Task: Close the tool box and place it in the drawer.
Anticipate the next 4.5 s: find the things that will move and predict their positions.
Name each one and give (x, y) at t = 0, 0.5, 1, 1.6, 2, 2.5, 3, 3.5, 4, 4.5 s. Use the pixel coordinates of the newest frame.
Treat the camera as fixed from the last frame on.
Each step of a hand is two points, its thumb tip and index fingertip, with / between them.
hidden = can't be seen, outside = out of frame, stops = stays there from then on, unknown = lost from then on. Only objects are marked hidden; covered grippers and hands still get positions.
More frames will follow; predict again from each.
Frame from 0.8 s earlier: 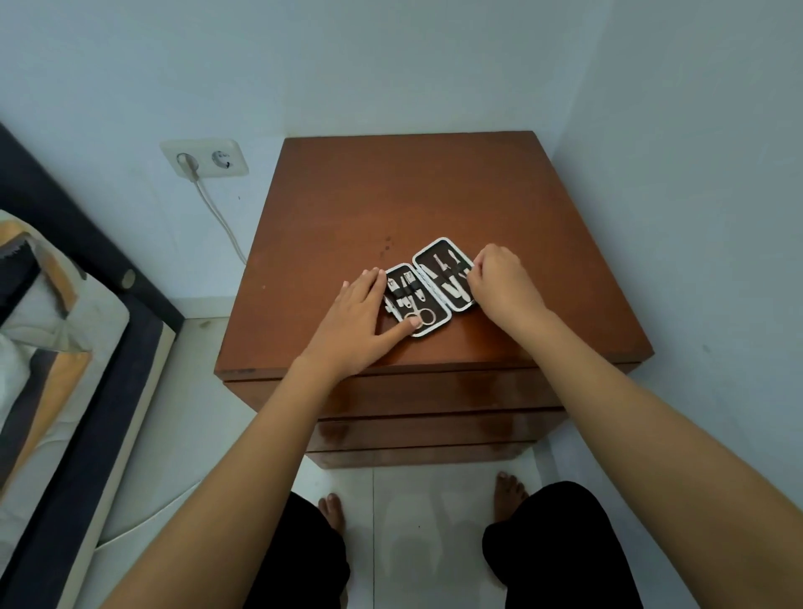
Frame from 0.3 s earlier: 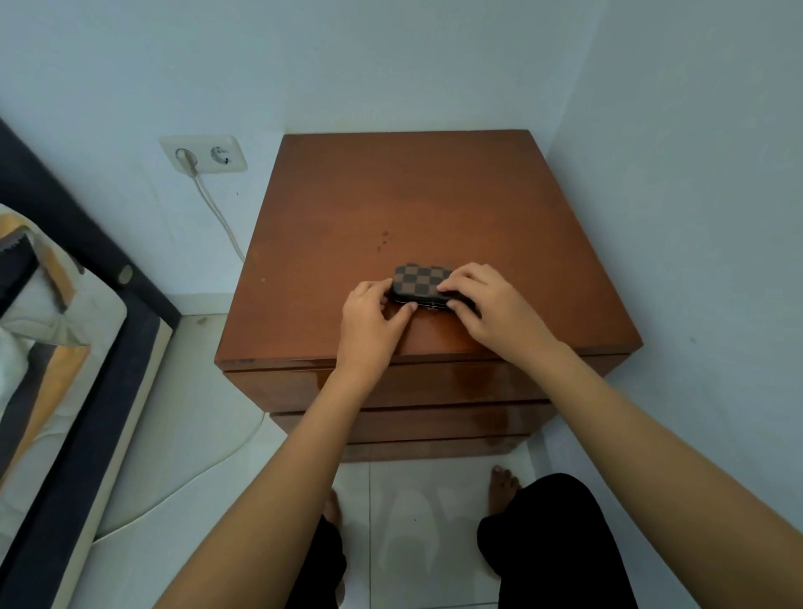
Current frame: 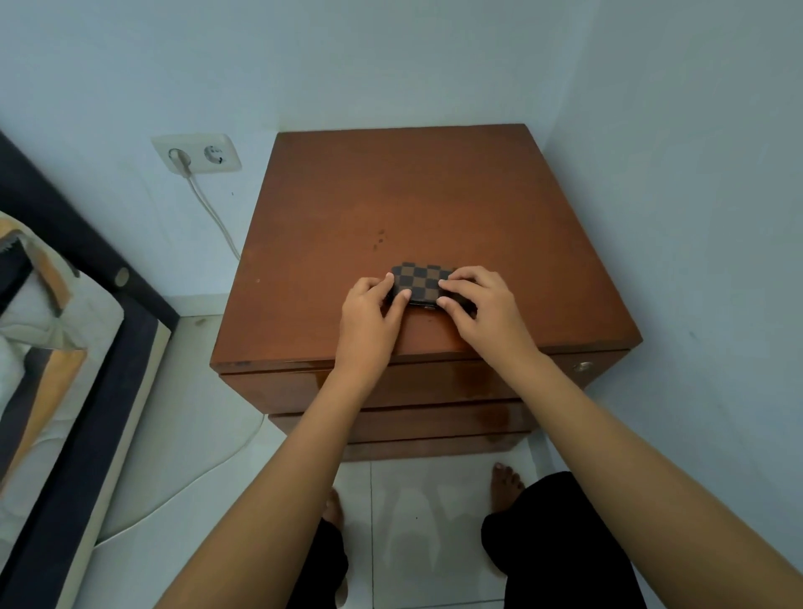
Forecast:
checkered manicure tool case: (429, 285) (432, 288) (432, 288) (432, 288) (432, 288) (418, 314) (423, 458) (453, 542) (453, 542) hidden
brown wooden drawer with keyhole: (427, 380) (427, 380) (429, 399) (448, 534) (426, 523) (426, 523) (426, 523) (443, 537) (433, 457) (422, 384)
left hand: (402, 289)/(385, 268) (245, 327)/(216, 311) (208, 401)/(226, 393) (171, 605)/(165, 568) (337, 334)/(313, 299) (346, 308)/(319, 275) (347, 368)/(326, 323) outside/(412, 524) (391, 496)/(364, 428) (377, 376)/(361, 343)
right hand: (444, 296)/(443, 282) (627, 334)/(644, 324) (628, 378)/(627, 370) (741, 587)/(710, 561) (514, 355)/(534, 310) (390, 329)/(389, 280) (419, 490)/(402, 429) outside/(435, 543) (457, 492)/(457, 433) (443, 375)/(442, 343)

